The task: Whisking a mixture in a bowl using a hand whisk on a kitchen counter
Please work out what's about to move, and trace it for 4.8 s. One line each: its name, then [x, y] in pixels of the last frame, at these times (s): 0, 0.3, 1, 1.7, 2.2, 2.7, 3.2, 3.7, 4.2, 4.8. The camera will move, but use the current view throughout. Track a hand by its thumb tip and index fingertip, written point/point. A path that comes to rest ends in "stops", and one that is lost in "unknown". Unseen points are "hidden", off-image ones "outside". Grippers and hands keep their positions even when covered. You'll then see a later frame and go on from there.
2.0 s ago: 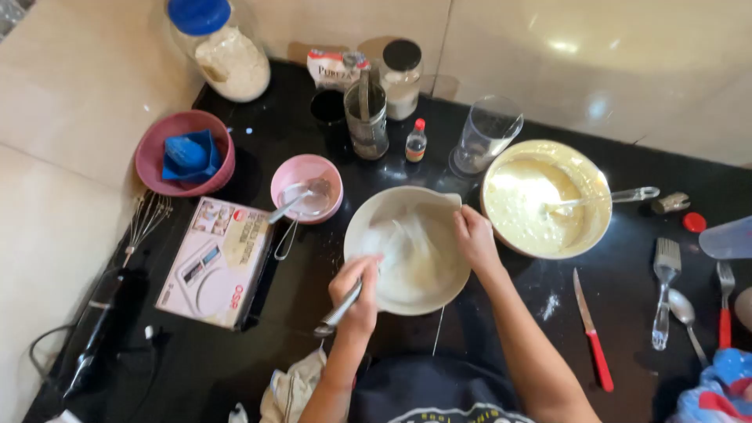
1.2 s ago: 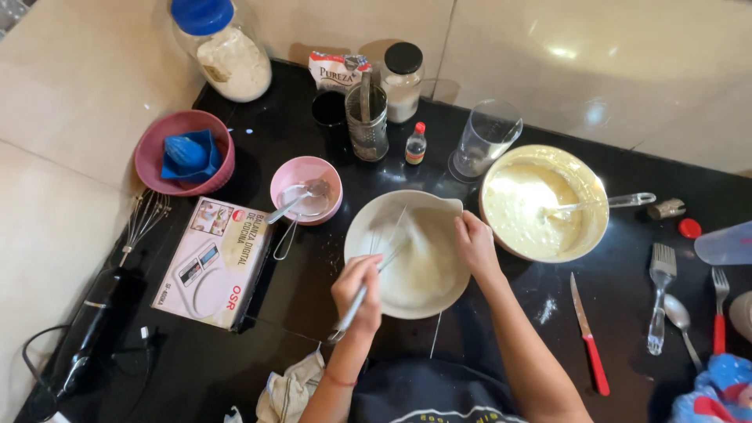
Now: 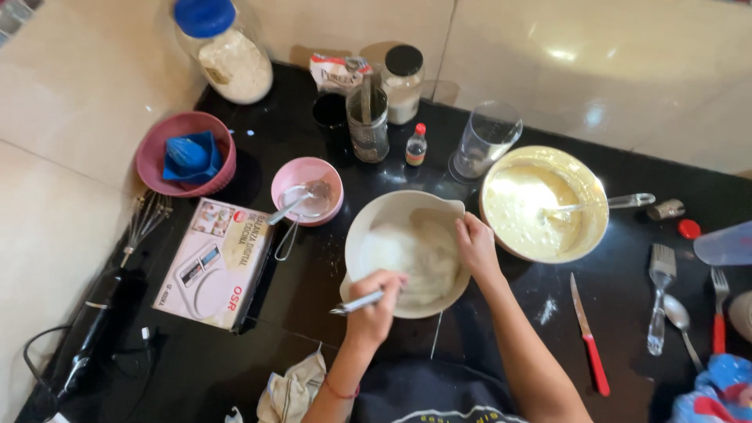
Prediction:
metal hand whisk: [388, 291] [376, 281] [363, 288] [373, 287] [373, 291] [382, 297] [396, 297] [393, 287] [417, 263] [391, 253]
left hand: [393, 275]/[405, 274] [378, 269]/[391, 262] [362, 274]/[376, 269] [375, 277]/[386, 269] [376, 275]/[386, 266] [389, 285]/[405, 288] [396, 284]/[409, 287] [395, 278]/[403, 285] [427, 258]/[428, 271] [404, 252]/[395, 257]
right hand: [459, 222]/[464, 234] [459, 222]/[472, 237] [467, 261]/[474, 252] [460, 234]/[453, 232] [462, 234]/[453, 232] [463, 234]/[455, 234] [462, 236]/[456, 227] [463, 235]/[458, 227] [464, 235]/[459, 228] [453, 235]/[464, 208]

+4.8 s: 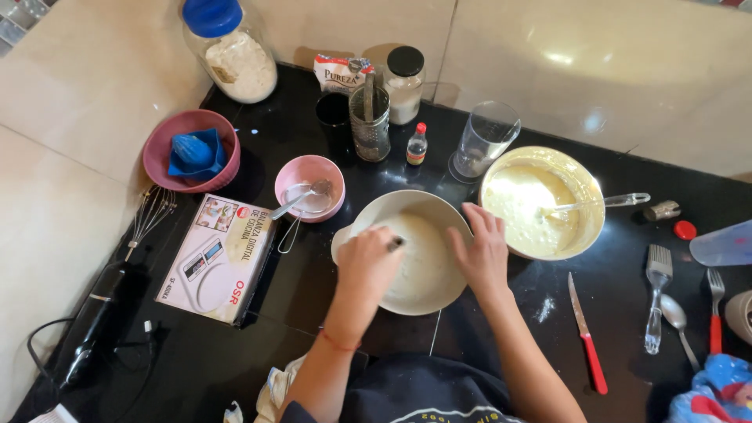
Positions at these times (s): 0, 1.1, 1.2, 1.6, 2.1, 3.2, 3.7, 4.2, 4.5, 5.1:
metal hand whisk: [391, 247] [442, 242] [433, 268] [454, 250] [458, 251] [449, 253] [452, 247] [453, 245] [444, 280] [440, 283]
left hand: [404, 246]/[394, 251] [349, 232]/[333, 216] [351, 234]/[340, 223] [352, 246]/[344, 245] [350, 268]/[350, 275] [351, 246]/[351, 231] stops
right hand: [451, 231]/[463, 204] [467, 253]/[448, 238] [457, 269]/[445, 261] [475, 266]/[474, 267] [475, 266]/[464, 257] [468, 266]/[462, 268] [471, 262]/[467, 266] [477, 260]/[469, 262] [460, 293]/[446, 278] [446, 292]/[437, 277]

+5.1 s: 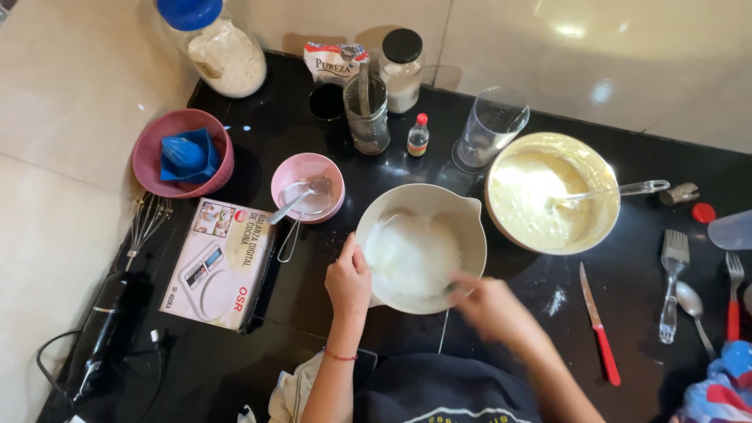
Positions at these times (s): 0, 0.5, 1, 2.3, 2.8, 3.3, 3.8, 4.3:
metal hand whisk: [449, 286] [459, 282] [457, 270] [458, 254] [457, 255] [456, 253] [467, 254] [466, 262]
left hand: [356, 250]/[355, 235] [357, 251]/[356, 235] [358, 253]/[356, 236] [357, 253]/[355, 236] [359, 256]/[356, 241] [361, 223]/[355, 200] [362, 236]/[363, 213] [360, 239]/[359, 217]
right hand: [456, 296]/[446, 279] [467, 293]/[457, 278] [462, 278]/[457, 281] [473, 283]/[468, 268] [473, 279]/[468, 254] [472, 273]/[464, 249] [475, 272]/[471, 263] [470, 275]/[461, 266]

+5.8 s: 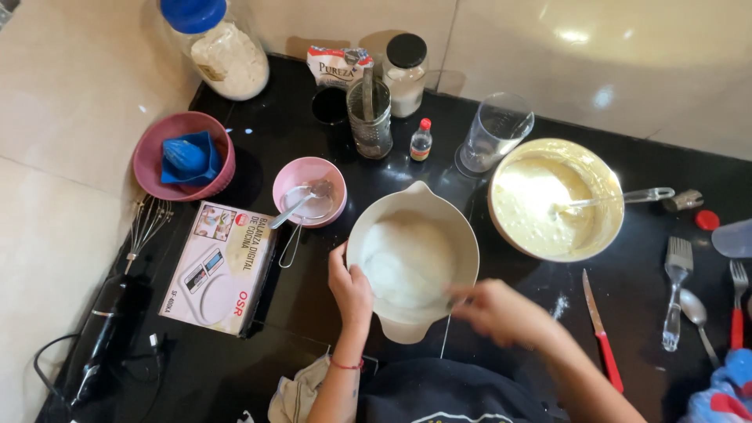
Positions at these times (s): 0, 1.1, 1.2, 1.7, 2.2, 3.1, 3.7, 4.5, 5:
metal hand whisk: [448, 300] [458, 284] [457, 276] [434, 298] [464, 255] [459, 265] [450, 292] [449, 295] [456, 277]
left hand: [349, 268]/[348, 241] [351, 274]/[348, 232] [351, 275]/[348, 233] [358, 285]/[344, 248] [363, 294]/[346, 253] [356, 257]/[355, 217] [356, 268]/[349, 231] stops
right hand: [459, 311]/[447, 301] [463, 294]/[459, 298] [460, 288]/[465, 288] [450, 313]/[434, 292] [489, 276]/[482, 262] [460, 281]/[468, 277] [451, 298]/[448, 296] [449, 317]/[448, 310] [457, 283]/[461, 285]

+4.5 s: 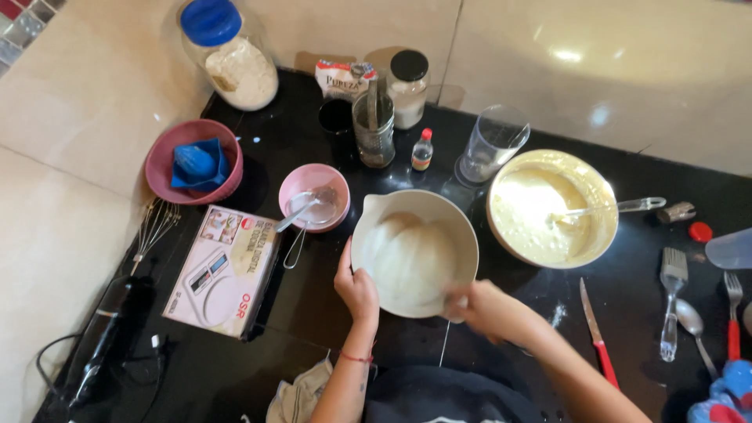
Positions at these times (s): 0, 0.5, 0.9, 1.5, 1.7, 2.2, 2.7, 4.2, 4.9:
metal hand whisk: [447, 297] [454, 281] [457, 271] [456, 258] [455, 296] [457, 288] [455, 291] [446, 296] [459, 277]
left hand: [358, 275]/[351, 238] [359, 275]/[352, 239] [362, 283]/[347, 249] [365, 255]/[356, 233] [363, 257]/[350, 236] [363, 262]/[352, 238] [365, 263]/[354, 240] [367, 265]/[355, 242] [371, 269]/[350, 251]
right hand: [447, 319]/[446, 312] [454, 287]/[458, 290] [461, 285]/[454, 279] [472, 274]/[462, 260] [463, 301]/[454, 307] [468, 296]/[460, 299] [466, 294]/[457, 300] [464, 303]/[447, 300] [460, 287]/[458, 285]

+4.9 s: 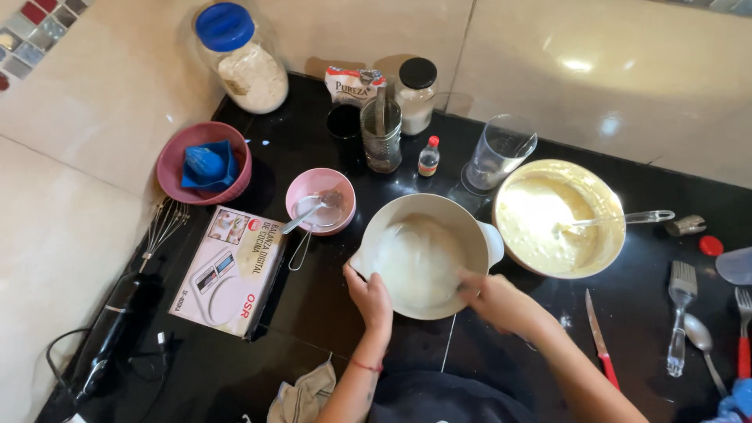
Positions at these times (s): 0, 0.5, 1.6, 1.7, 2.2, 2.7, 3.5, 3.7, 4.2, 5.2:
metal hand whisk: [461, 286] [465, 281] [465, 262] [455, 301] [456, 300] [455, 296] [451, 262] [471, 263] [460, 292] [460, 264]
left hand: [373, 276]/[353, 257] [365, 247]/[364, 225] [368, 255]/[363, 238] [368, 255]/[365, 238] [368, 254]/[364, 238] [367, 257]/[363, 240] [373, 252]/[378, 224] [372, 259]/[373, 225] [365, 274]/[359, 237] [366, 274]/[363, 240]
right hand: [461, 295]/[459, 294] [475, 293]/[467, 298] [479, 279]/[469, 266] [460, 305]/[452, 307] [461, 307]/[451, 308] [466, 312]/[453, 310] [467, 277]/[453, 253] [499, 283]/[495, 272] [470, 310]/[454, 293] [475, 284]/[472, 288]

